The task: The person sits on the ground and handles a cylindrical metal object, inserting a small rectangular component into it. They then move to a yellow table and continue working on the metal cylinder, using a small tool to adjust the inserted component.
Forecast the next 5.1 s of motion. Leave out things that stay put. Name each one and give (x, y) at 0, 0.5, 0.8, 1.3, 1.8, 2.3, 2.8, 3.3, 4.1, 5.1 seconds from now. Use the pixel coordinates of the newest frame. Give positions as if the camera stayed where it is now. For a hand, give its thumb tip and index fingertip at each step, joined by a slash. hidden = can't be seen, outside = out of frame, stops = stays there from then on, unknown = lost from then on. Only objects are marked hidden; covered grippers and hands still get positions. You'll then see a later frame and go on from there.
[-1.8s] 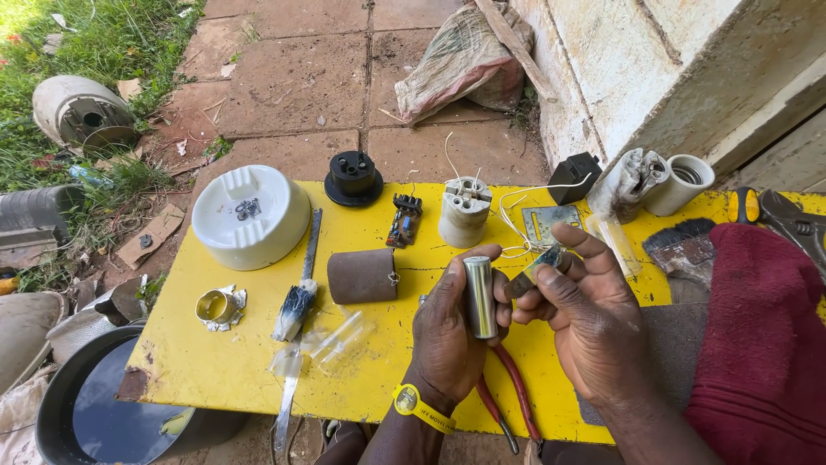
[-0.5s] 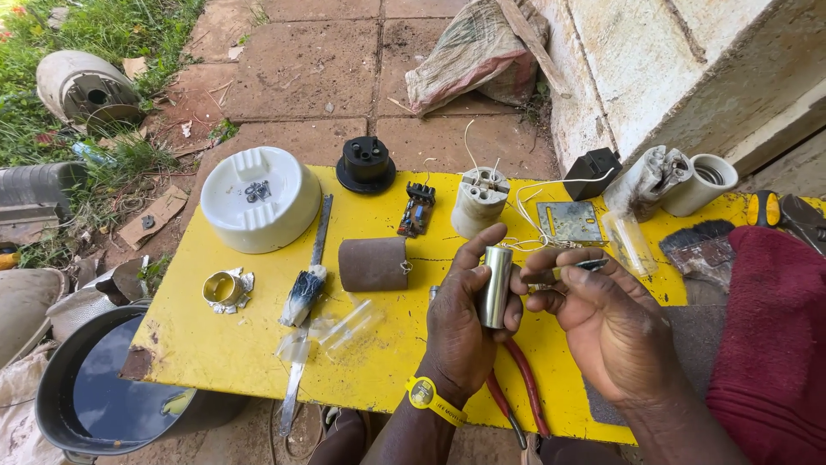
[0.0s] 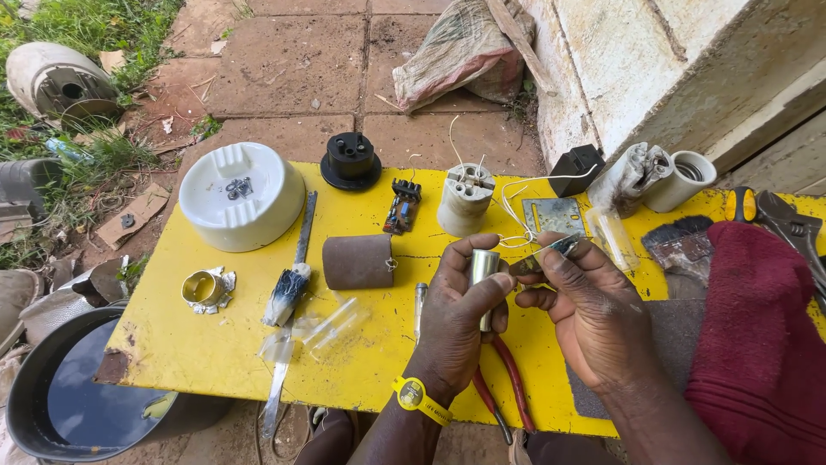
shiny metal cylinder: (483, 284) (476, 286) (482, 287) (483, 289) (487, 288) (486, 287) (489, 286) (489, 285) (486, 281) (515, 275)
small flat metal blade tool: (545, 256) (532, 259) (554, 267) (523, 273) (510, 275) (508, 270) (510, 266) (506, 268) (508, 258) (540, 247)
left hand: (502, 285)/(492, 238) (500, 281)/(489, 239) (494, 282)/(497, 235) (464, 268)/(496, 229) (472, 272)/(502, 229) (470, 267)/(501, 230) (471, 267)/(501, 232) (473, 272)/(500, 232) (470, 262)/(492, 231) (443, 247)/(505, 260)
right hand: (553, 265)/(541, 239) (541, 280)/(515, 245) (552, 284)/(548, 259) (543, 287)/(536, 269) (515, 301)/(517, 268) (512, 294)/(516, 265) (513, 291)/(516, 262) (509, 291)/(511, 262) (511, 281)/(512, 254) (544, 274)/(550, 257)

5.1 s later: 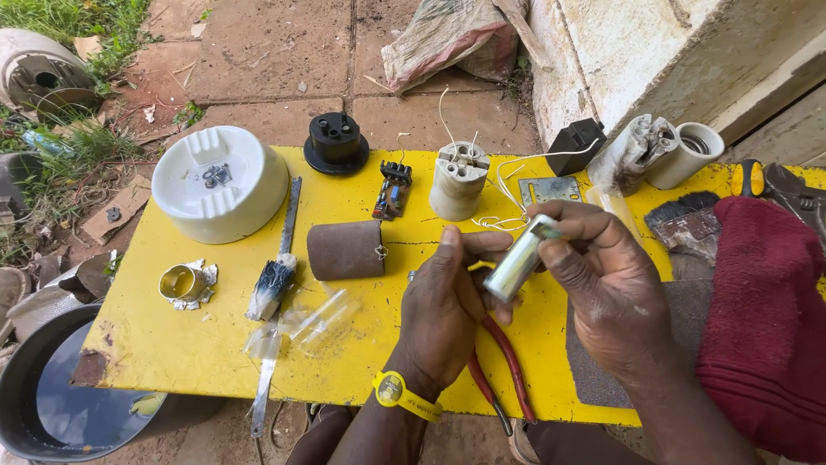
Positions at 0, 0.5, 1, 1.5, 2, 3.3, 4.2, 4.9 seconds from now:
shiny metal cylinder: (519, 261) (484, 265) (471, 268) (472, 262) (473, 264) (481, 264) (485, 264) (478, 262)
small flat metal blade tool: (547, 230) (513, 278) (488, 299) stops
left hand: (442, 230)/(509, 244) (466, 241)/(498, 200) (455, 234)/(480, 206) (449, 225)/(476, 202) (451, 226)/(481, 202) (463, 225)/(490, 206) (468, 226)/(496, 209) (449, 220)/(487, 203)
right hand: (551, 260)/(558, 241) (532, 302)/(529, 289) (510, 316)/(502, 311) (500, 331)/(504, 306) (501, 325)/(503, 303) stops

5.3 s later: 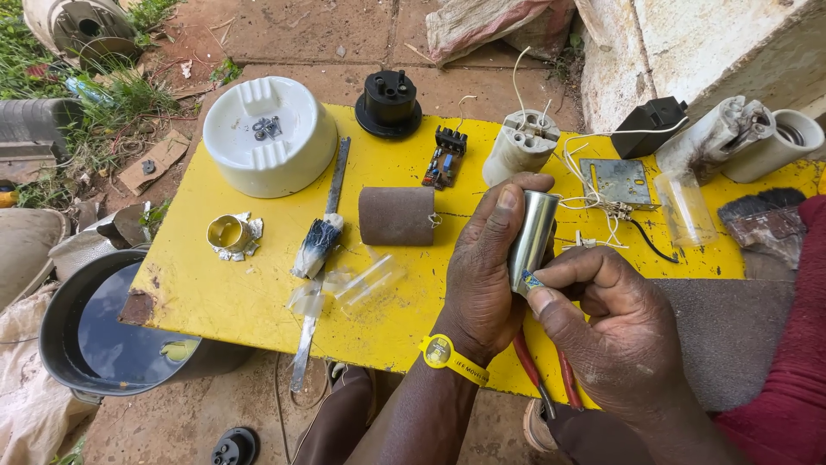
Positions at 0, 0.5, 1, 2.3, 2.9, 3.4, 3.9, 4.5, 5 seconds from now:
shiny metal cylinder: (532, 242) (539, 245) (539, 245) (540, 243) (534, 246) (530, 246) (522, 239) (512, 239) (511, 242)
left hand: (506, 193)/(545, 184) (521, 200)/(555, 187) (520, 198)/(555, 186) (524, 199)/(556, 190) (521, 202)/(551, 193) (514, 202)/(546, 193) (495, 195)/(538, 180) (485, 190)/(534, 169) (499, 196)/(532, 172)
right hand: (543, 310)/(545, 289) (553, 305)/(554, 279) (552, 302)/(550, 278) (548, 299)/(547, 277) (539, 302)/(539, 280) (538, 307)/(534, 288) (558, 297)/(560, 271) (548, 306)/(538, 276) (541, 299)/(536, 285)

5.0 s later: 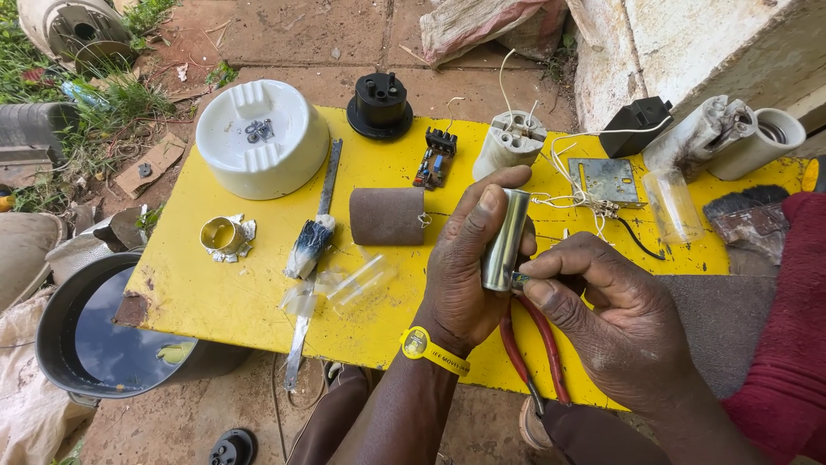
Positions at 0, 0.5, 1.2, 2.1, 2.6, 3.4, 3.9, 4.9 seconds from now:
left hand: (492, 195)/(525, 170) (497, 200)/(532, 172) (499, 199)/(534, 180) (496, 201)/(530, 185) (486, 194)/(525, 171) (498, 201)/(528, 183) (501, 200)/(532, 184) (487, 206)/(505, 201)
right hand: (537, 298)/(531, 284) (531, 299)/(527, 281) (533, 296)/(530, 277) (523, 301)/(519, 286) (540, 297)/(527, 277) (526, 297)/(518, 282) (542, 295)/(531, 277) (530, 299)/(524, 256)

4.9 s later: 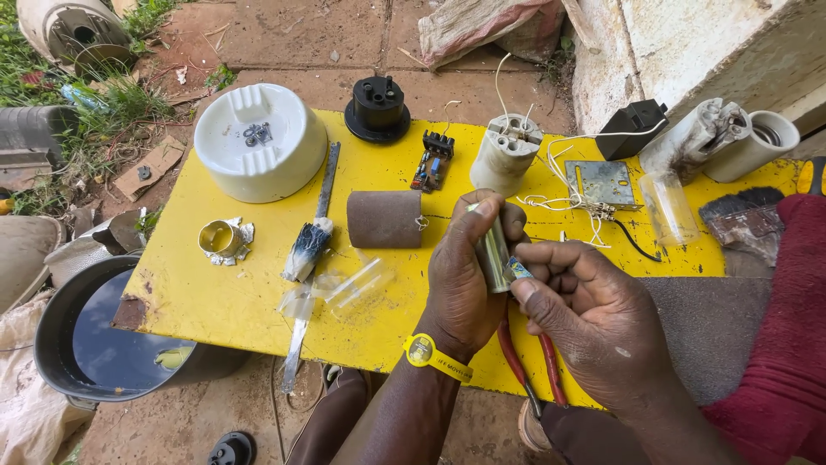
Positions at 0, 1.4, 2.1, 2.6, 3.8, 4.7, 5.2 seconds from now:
shiny metal cylinder: (492, 249) (494, 252) (502, 252) (507, 251) (497, 244) (498, 245) (508, 255)
small flat metal blade tool: (518, 270) (520, 295) (516, 290) (512, 290) (517, 289) (515, 289) (515, 280)
left hand: (483, 208)/(499, 204) (462, 186)/(510, 225) (468, 188)/(523, 226) (480, 191)/(530, 225) (454, 188)/(511, 216) (457, 189)/(515, 221) (473, 194)/(529, 229)
right hand: (525, 300)/(519, 258) (532, 306)/(531, 286) (525, 309)/(528, 289) (524, 313)/(524, 295) (530, 307)/(534, 288) (526, 304)/(525, 289) (533, 296)/(524, 279)

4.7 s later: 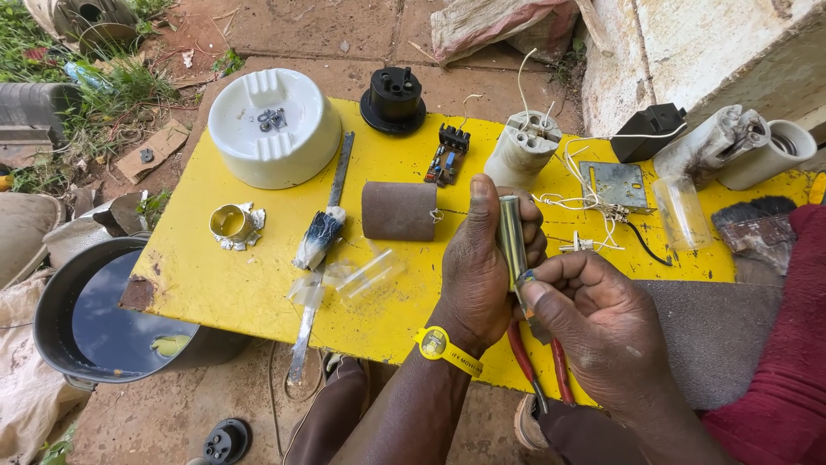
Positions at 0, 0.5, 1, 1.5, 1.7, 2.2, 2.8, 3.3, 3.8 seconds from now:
left hand: (473, 183)/(530, 218) (490, 189)/(544, 226) (489, 188)/(542, 225) (488, 184)/(541, 224) (490, 185)/(540, 225) (488, 185)/(541, 223) (487, 186)/(538, 226) (485, 187)/(538, 226) (479, 183)/(535, 224)

